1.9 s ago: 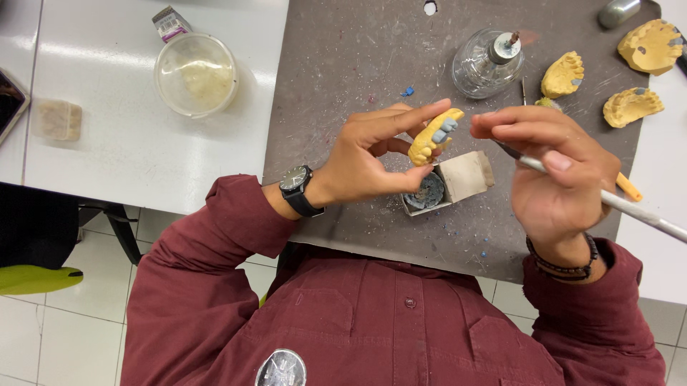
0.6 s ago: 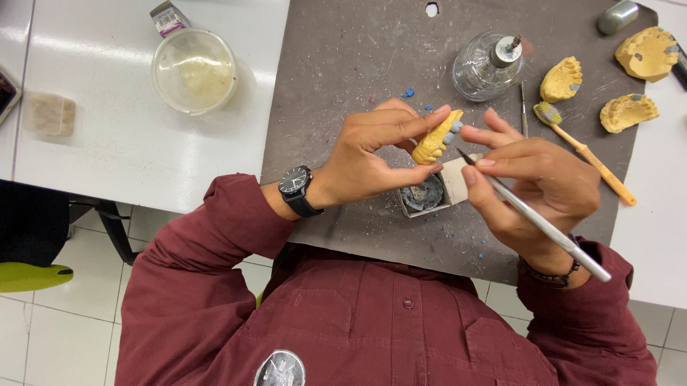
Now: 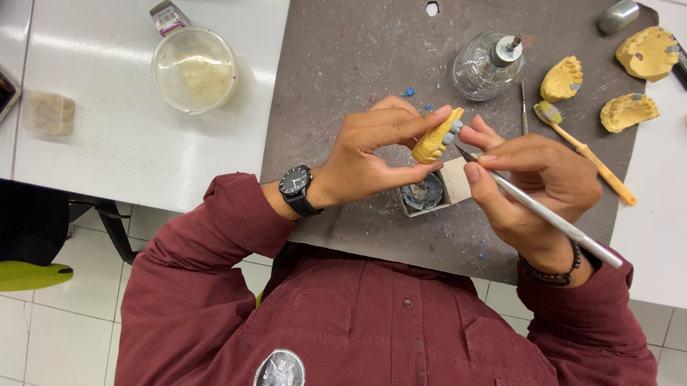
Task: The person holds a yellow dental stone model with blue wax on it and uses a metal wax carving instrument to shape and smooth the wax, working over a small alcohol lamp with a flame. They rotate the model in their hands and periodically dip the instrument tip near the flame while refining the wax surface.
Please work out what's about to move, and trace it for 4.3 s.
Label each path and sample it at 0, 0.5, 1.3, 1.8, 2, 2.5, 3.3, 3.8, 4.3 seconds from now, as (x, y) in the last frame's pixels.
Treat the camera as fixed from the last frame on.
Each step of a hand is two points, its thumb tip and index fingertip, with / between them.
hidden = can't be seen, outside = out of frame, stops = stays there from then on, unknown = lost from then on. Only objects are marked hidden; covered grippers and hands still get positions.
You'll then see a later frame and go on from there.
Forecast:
silver craft knife: (538, 206) (538, 211) (540, 205) (535, 202) (534, 196) (528, 197) (521, 200) stops
right hand: (470, 163)/(487, 157) (471, 162)/(485, 160) (470, 164)/(489, 156) (469, 164)/(489, 154) (466, 157)/(484, 156) (462, 157)/(478, 160) (460, 156)/(474, 157) (458, 158)/(472, 159) (458, 157)/(474, 153)

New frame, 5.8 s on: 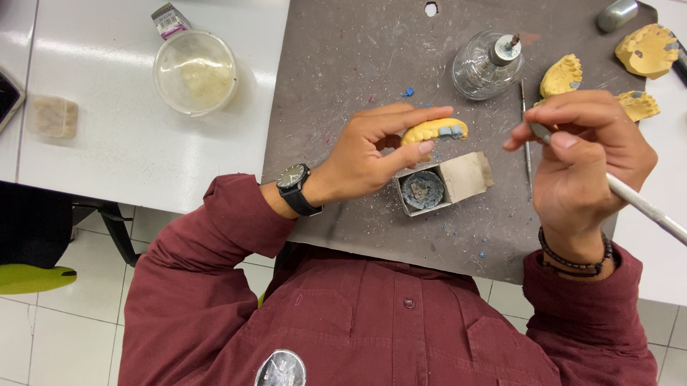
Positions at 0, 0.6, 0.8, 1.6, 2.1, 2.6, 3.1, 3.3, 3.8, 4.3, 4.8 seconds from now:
yellow dental stone model with blue wax: (434, 131) (412, 141) (415, 145) (423, 149) (424, 148) (422, 148) (427, 140) (426, 141) (424, 130) (425, 138) (426, 142)
silver craft knife: hidden (535, 116) (508, 107) stops
thin metal wax carver: (527, 145) (527, 145) (527, 145) (527, 145) (527, 145) (527, 145) (527, 145) (527, 145) (527, 145) (527, 141) (551, 130)
small blue-gray wax tooth piece: (456, 131) (434, 153) (439, 157) (444, 149) (448, 154) (445, 154) (450, 143) (451, 145) (481, 144) (510, 144) (536, 143)
left hand: (424, 149)/(444, 113) (429, 167)/(432, 140) (431, 170)/(436, 140) (437, 162)/(437, 142) (440, 168)/(443, 135) (438, 167)/(443, 134) (437, 157)/(446, 127) (437, 159)/(444, 129) (431, 147)/(439, 113) (433, 154)/(440, 122) (435, 160)/(441, 126)
right hand: (572, 141)/(548, 121) (520, 131)/(548, 140) (513, 133)/(552, 135) (462, 159)/(471, 135) (454, 153)/(463, 139) (448, 155)/(454, 141) (449, 148)/(459, 130) (448, 148)/(457, 131) (543, 146)/(550, 128) (528, 117)/(533, 109) (578, 88)/(576, 76)

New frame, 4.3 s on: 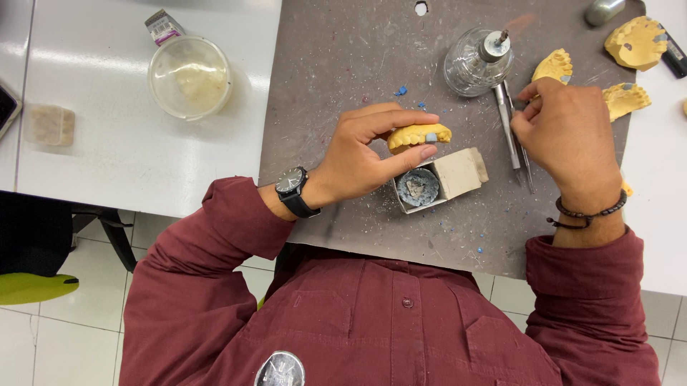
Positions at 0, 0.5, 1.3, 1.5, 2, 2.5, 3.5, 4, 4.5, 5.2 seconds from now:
thin metal wax carver: (520, 136) (540, 124) (546, 135) (557, 143) (547, 159) (539, 171) (541, 176) (541, 177) stops
small blue-gray wax tooth piece: (501, 138) (530, 136) stops
right hand: (522, 113)/(526, 104) (569, 82)/(567, 71) (513, 134)/(496, 127) (501, 126)/(491, 116) (462, 142)/(476, 138) (448, 146)/(465, 145) (447, 148)/(464, 147) (448, 148)/(464, 147) (447, 147)/(464, 147) (446, 153)/(461, 151)

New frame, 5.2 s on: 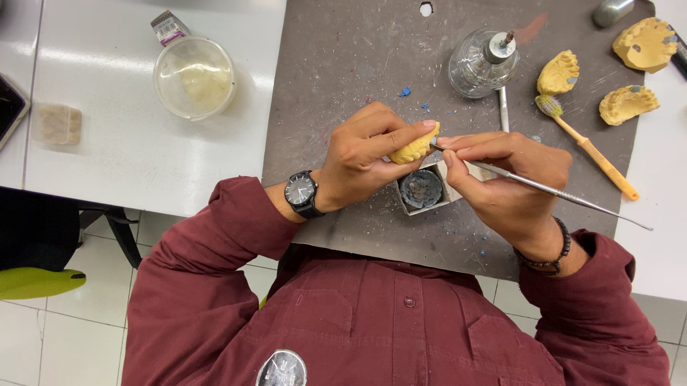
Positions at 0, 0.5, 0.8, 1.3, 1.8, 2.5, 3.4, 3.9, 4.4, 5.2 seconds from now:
thin metal wax carver: (541, 187) (546, 184) (546, 184) (542, 186) (543, 185) (544, 188) (558, 187) (547, 195) (542, 197) (548, 194)
left hand: (424, 157)/(434, 125) (425, 156)/(437, 128) (424, 156)/(437, 128) (424, 156)/(436, 127) (425, 159)/(435, 126) (423, 160)/(433, 127) (425, 163)/(422, 133) (424, 161)/(423, 136) stops
right hand: (450, 155)/(465, 153) (450, 149)/(467, 149) (449, 151)/(466, 150) (448, 153)/(464, 151) (449, 151)/(466, 150) (449, 154)/(466, 152) (460, 153)/(479, 153) (450, 160)/(467, 162) stops

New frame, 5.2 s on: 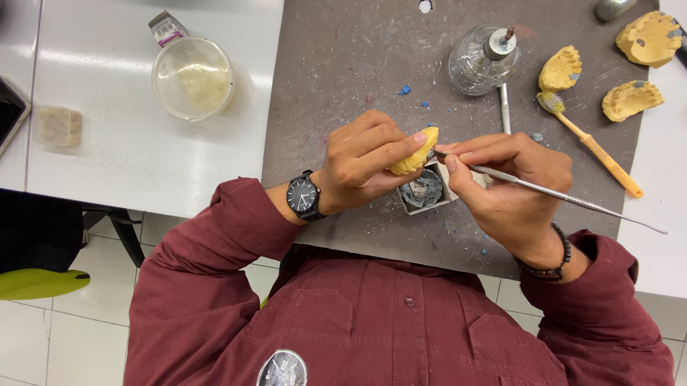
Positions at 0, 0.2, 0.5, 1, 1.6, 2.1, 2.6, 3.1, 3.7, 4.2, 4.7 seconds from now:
thin metal wax carver: (550, 192) (551, 193) (547, 193) (550, 192) (543, 192) (598, 159) (545, 184) (542, 183) stops
left hand: (422, 166)/(422, 137) (423, 164)/(425, 137) (421, 165)/(424, 136) (423, 164)/(425, 135) (422, 159)/(424, 134) (428, 158)/(422, 127) (422, 152)/(411, 129) (422, 162)/(403, 149) stops
right hand: (450, 157)/(469, 159) (451, 156)/(467, 159) (448, 157)/(466, 158) (452, 154)/(469, 156) (447, 157)/(465, 158) (521, 121)/(539, 113) (452, 151)/(465, 143) (447, 153)/(465, 156) (444, 154)/(463, 159) (443, 154)/(461, 155) (444, 152)/(463, 153)

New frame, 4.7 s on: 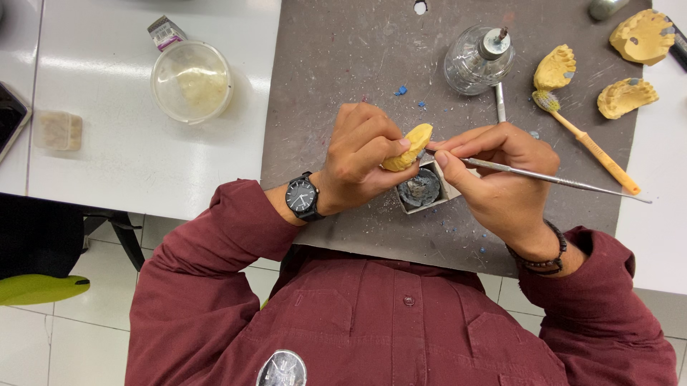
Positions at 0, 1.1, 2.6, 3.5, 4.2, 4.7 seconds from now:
thin metal wax carver: (538, 176) (536, 180) (595, 156) (548, 180) (543, 181) (538, 183)
left hand: (419, 160)/(403, 148) (418, 158)/(403, 146) (429, 162)/(415, 145) (425, 155)/(432, 112) (417, 154)/(419, 125) (416, 154)/(419, 128)
right hand: (441, 151)/(459, 152) (442, 152)/(456, 153) (540, 125)/(510, 109) (456, 141)/(464, 128) (457, 152)/(476, 159) (455, 151)/(474, 155)

